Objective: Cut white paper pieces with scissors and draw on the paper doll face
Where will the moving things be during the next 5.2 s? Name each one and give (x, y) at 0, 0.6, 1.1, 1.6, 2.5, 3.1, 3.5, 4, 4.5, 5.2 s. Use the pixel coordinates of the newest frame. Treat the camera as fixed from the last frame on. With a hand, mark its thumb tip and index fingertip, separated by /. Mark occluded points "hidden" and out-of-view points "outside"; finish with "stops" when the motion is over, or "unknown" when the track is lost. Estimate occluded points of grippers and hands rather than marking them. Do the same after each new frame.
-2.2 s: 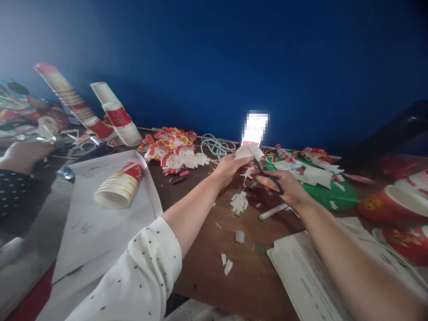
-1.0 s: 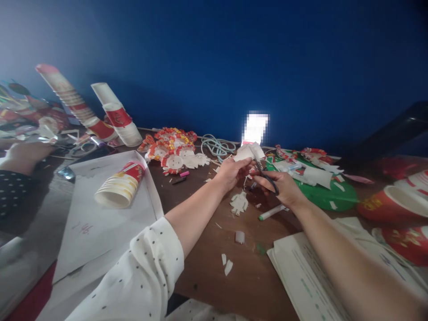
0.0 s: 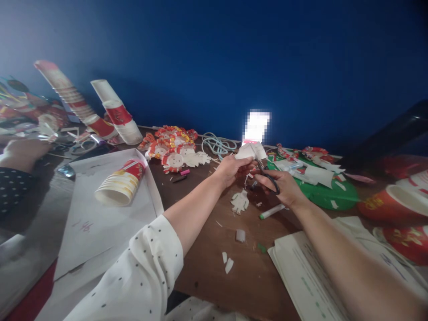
left hand: (253, 157)/(254, 159) (253, 157)/(253, 158) (254, 157)/(250, 163) (254, 160)/(250, 164) (252, 162)/(246, 168) (256, 160)/(251, 163) (252, 163)/(247, 167) (251, 163)/(247, 166) (253, 163)/(247, 166) (249, 160)/(247, 162)

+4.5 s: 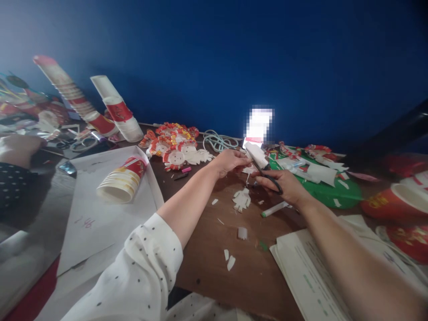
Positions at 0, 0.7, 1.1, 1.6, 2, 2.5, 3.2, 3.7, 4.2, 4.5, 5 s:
left hand: (255, 161)/(249, 163) (251, 158)/(249, 160) (251, 158)/(250, 161) (251, 158)/(250, 161) (251, 158)/(250, 160) (252, 158)/(250, 160) (252, 158)/(249, 161) (252, 158)/(248, 160) (252, 157)/(249, 160) (250, 154)/(247, 157) (250, 154)/(246, 156)

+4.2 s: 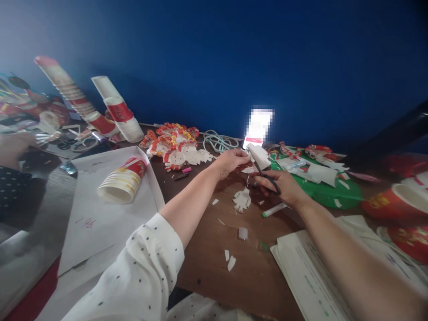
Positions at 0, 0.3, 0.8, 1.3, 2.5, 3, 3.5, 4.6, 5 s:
white paper piece: (258, 157) (256, 153) (253, 150) (254, 149) (253, 150) (253, 151) (253, 153) stops
left hand: (253, 157)/(249, 160) (250, 155)/(248, 158) (250, 154)/(247, 157) (252, 155)/(246, 157) (252, 153)/(249, 154) (251, 153)/(250, 153) (250, 153)/(245, 156) (245, 146)/(243, 146) (244, 146)/(243, 146)

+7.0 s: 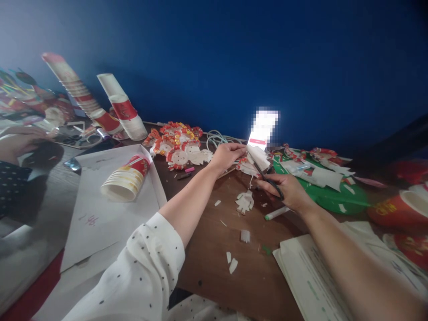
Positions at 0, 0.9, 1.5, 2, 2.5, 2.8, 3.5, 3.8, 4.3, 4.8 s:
black-handled scissors: (262, 175) (265, 174) (264, 174) (264, 174) (264, 174) (265, 174) (265, 174) (260, 178) (275, 161) (273, 153)
white paper piece: (257, 158) (261, 158) (260, 158) (260, 157) (260, 159) (261, 159) (259, 159) (240, 144) (261, 158) (258, 159)
left hand: (248, 149)/(249, 148) (259, 157)/(253, 159) (257, 159)/(252, 159) (259, 159)/(251, 159) (260, 162)/(253, 162) (259, 162)/(252, 161) (257, 162)/(252, 162) (241, 149)/(236, 150) (259, 163)/(254, 164) (251, 162)/(250, 157)
right hand: (256, 182)/(259, 188) (257, 180)/(256, 181) (258, 179)/(258, 184) (258, 179)/(259, 186) (258, 180)/(257, 183) (258, 180)/(258, 185) (257, 181)/(256, 181) (256, 188)/(255, 186) (263, 163)/(265, 157) (261, 156)/(263, 154)

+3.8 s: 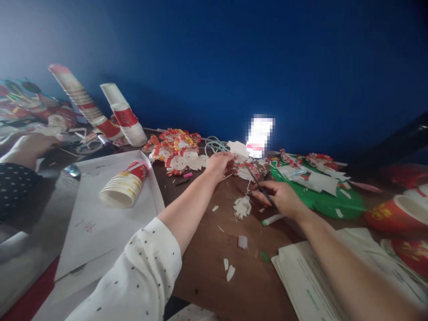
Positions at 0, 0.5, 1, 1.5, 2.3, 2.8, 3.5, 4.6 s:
black-handled scissors: (257, 183) (271, 166) (269, 159) (272, 162) (273, 161) (271, 162) (268, 164) (273, 162)
white paper piece: (237, 150) (258, 164) (255, 164) (256, 164) (258, 165) (258, 165) (256, 165) (260, 165)
left hand: (238, 154)/(233, 155) (256, 168)/(251, 169) (248, 167)/(248, 163) (252, 169)/(251, 165) (254, 170)/(253, 167) (251, 168)/(251, 166) (252, 169)/(250, 168) (249, 166)/(248, 168)
right hand: (253, 193)/(253, 190) (259, 168)/(261, 162) (258, 162)/(260, 159) (260, 165)/(263, 162) (260, 167)/(262, 162) (258, 167)/(261, 162) (254, 170)/(259, 162) (259, 166)/(265, 161)

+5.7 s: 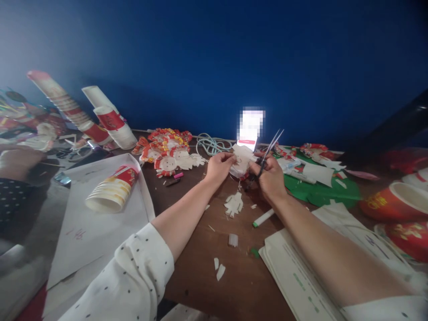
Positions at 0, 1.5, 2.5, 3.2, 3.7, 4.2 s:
black-handled scissors: (264, 159) (267, 158) (242, 164) stops
white paper piece: (243, 158) (243, 156) (230, 147) stops
left hand: (235, 157)/(235, 159) (249, 161)/(242, 161) (235, 151)/(234, 153) stops
right hand: (250, 163)/(256, 155) (251, 161)/(256, 154) (236, 172)/(233, 168) stops

